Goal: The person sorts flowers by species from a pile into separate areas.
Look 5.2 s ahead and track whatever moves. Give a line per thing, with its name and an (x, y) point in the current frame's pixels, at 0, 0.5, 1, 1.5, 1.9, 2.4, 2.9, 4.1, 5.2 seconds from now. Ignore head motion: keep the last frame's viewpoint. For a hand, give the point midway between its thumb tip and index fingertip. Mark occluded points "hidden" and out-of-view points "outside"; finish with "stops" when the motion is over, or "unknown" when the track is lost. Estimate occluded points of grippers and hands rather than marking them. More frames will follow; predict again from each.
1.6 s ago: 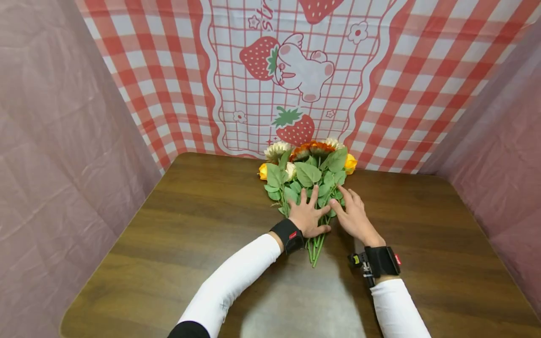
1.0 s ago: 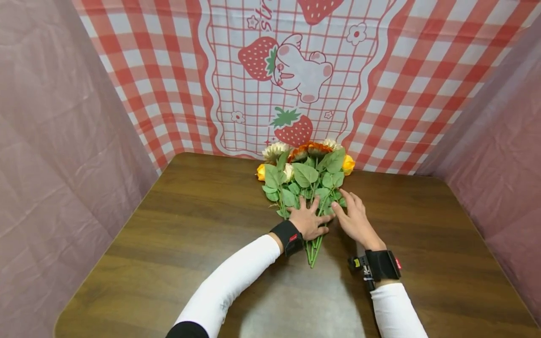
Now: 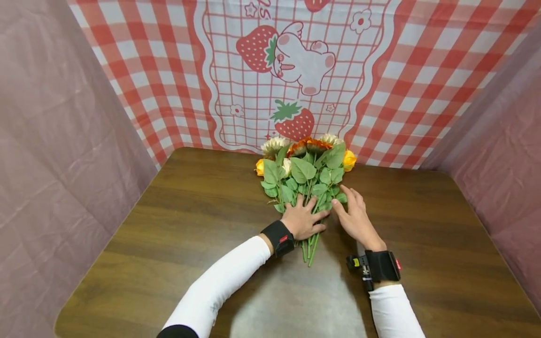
bunch of mixed artificial flowers: (303, 177) (300, 180) (296, 180) (288, 179) (283, 178) hidden hidden (255, 175) hidden
yellow-orange rose: (335, 186) (330, 187) (326, 187) (318, 187) (313, 186) hidden hidden (285, 180) hidden
left hand: (332, 218) (327, 220) (321, 220) (312, 217) (306, 216) unknown

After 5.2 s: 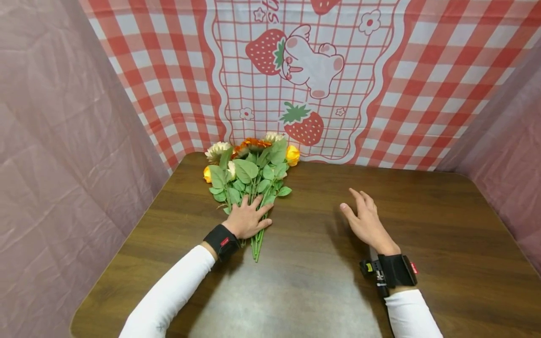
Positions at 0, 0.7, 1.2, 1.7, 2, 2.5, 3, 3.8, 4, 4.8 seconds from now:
bunch of mixed artificial flowers: hidden (243, 176) (234, 177) (228, 177) (224, 176) (220, 177) (217, 177) stops
yellow-orange rose: hidden (273, 180) (265, 179) (258, 179) (254, 178) (250, 179) stops

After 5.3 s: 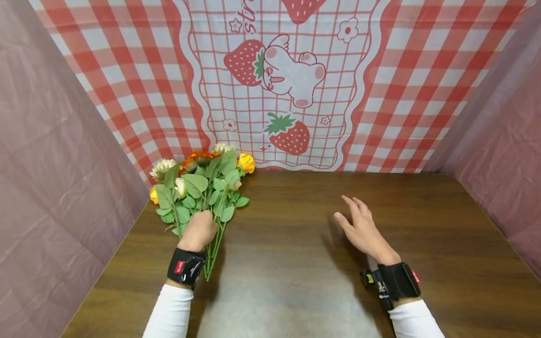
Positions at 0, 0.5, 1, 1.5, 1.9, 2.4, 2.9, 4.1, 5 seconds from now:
yellow-orange rose: (232, 192) (235, 184) (253, 164) (289, 175) (309, 180) (312, 183) (333, 171) (408, 186) (416, 208)
left hand: (216, 225) (221, 225) (244, 217) (277, 226) (298, 238) (303, 238) (281, 221) (255, 209) (253, 211)

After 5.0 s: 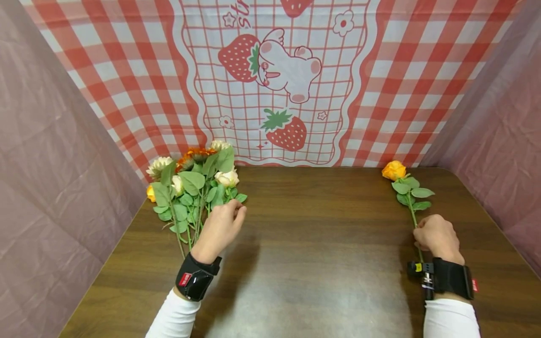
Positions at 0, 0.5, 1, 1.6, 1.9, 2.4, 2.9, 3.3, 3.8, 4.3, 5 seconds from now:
left hand: (250, 208) (250, 207) (250, 208) (249, 209) (247, 209) (240, 206) (226, 228) (224, 229) (230, 233) (231, 229) (232, 222)
right hand: (421, 236) (425, 237) (424, 236) (423, 236) (425, 234) (428, 207) (416, 198) (399, 198) (395, 199) (389, 200) (371, 202)

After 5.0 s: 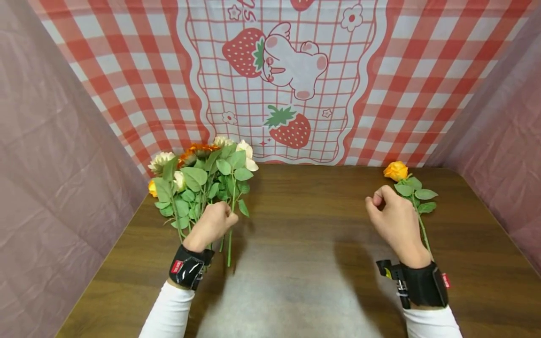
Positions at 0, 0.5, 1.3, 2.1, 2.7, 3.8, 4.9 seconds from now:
cream rose: (234, 190) (244, 179) (284, 183) (314, 176) (380, 174) (388, 207) (378, 195)
left hand: (234, 220) (246, 212) (283, 223) (289, 223) (283, 218) (275, 215) (226, 216)
right hand: (376, 202) (332, 217) (288, 234) (311, 221) (375, 204) (398, 238) (396, 195)

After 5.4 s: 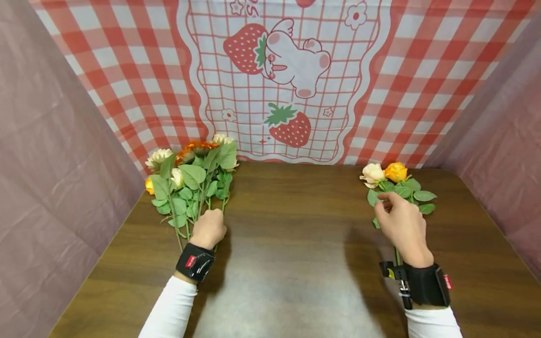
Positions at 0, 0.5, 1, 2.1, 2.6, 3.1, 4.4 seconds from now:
cream rose: (226, 190) (227, 191) (233, 190) (255, 169) (267, 160) (290, 168) (321, 197)
left hand: (226, 225) (228, 227) (231, 225) (243, 217) (252, 213) (262, 216) (284, 240)
right hand: (382, 199) (378, 198) (367, 198) (360, 201) (354, 204) (349, 206) (318, 219)

